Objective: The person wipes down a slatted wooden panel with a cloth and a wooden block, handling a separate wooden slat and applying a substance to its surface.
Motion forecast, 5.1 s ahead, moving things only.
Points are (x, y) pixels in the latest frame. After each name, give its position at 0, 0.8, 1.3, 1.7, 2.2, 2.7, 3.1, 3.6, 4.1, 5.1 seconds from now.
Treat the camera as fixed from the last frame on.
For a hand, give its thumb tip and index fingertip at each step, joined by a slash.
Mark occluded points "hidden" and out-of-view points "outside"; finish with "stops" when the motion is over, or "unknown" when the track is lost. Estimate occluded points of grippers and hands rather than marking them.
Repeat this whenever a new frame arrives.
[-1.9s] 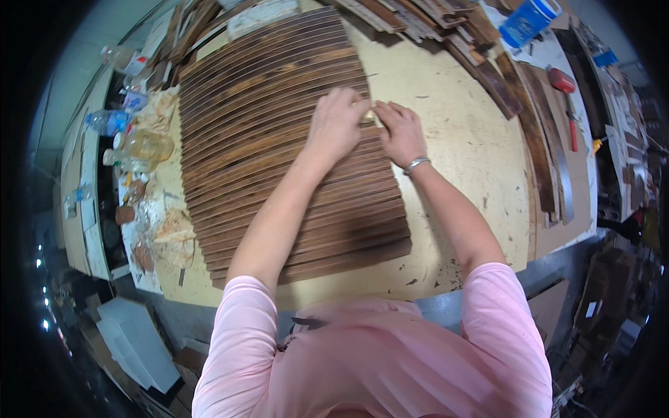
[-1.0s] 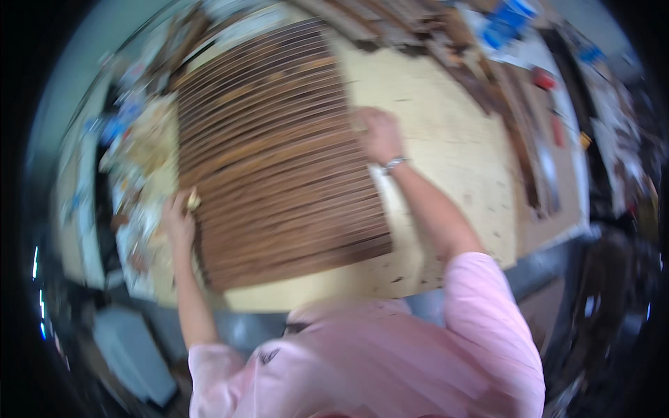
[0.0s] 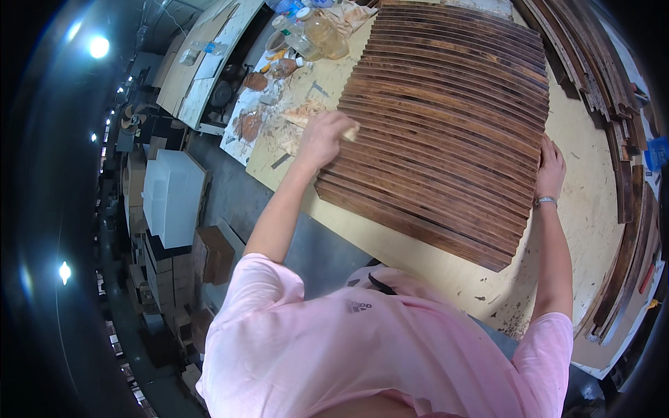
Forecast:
small yellowish cloth wad: (349, 132) (304, 107) (359, 82) (520, 125) (530, 71) (531, 107) (396, 46) (495, 67) (450, 55) (490, 59)
left hand: (336, 133)/(351, 127) (305, 112)/(300, 101) (353, 86)/(362, 75) (517, 116)/(526, 117) (528, 70)/(536, 71) (526, 98)/(537, 103) (392, 42)/(406, 41) (495, 61)/(506, 65) (441, 48)/(457, 50) (481, 51)/(495, 54)

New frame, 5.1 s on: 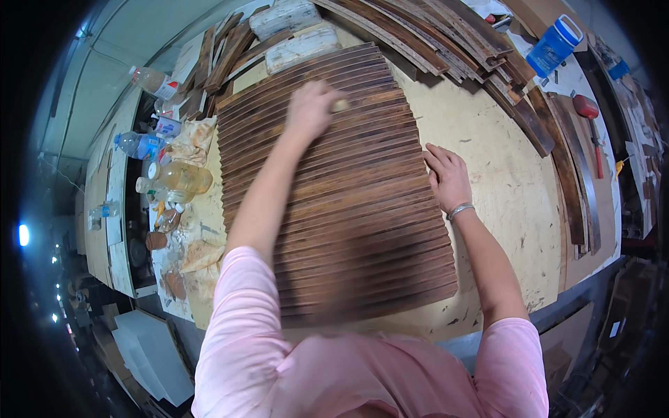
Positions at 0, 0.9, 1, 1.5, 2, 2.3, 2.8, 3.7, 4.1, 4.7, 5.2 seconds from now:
small yellowish cloth wad: (339, 104) (368, 118) (306, 135) (333, 134) (234, 171) (362, 126) (325, 150) (243, 184) (356, 143) (221, 193) (266, 173)
left hand: (326, 103)/(340, 97) (353, 118)/(370, 111) (294, 135)/(311, 126) (314, 135)/(329, 127) (226, 175)/(232, 163) (351, 130)/(360, 120) (312, 150)/(327, 142) (231, 188)/(239, 176) (344, 148)/(355, 140) (221, 191)/(228, 181) (254, 176)/(256, 162)
right hand: (435, 171)/(426, 153) (434, 161)/(424, 138) (434, 160)/(423, 137) stops

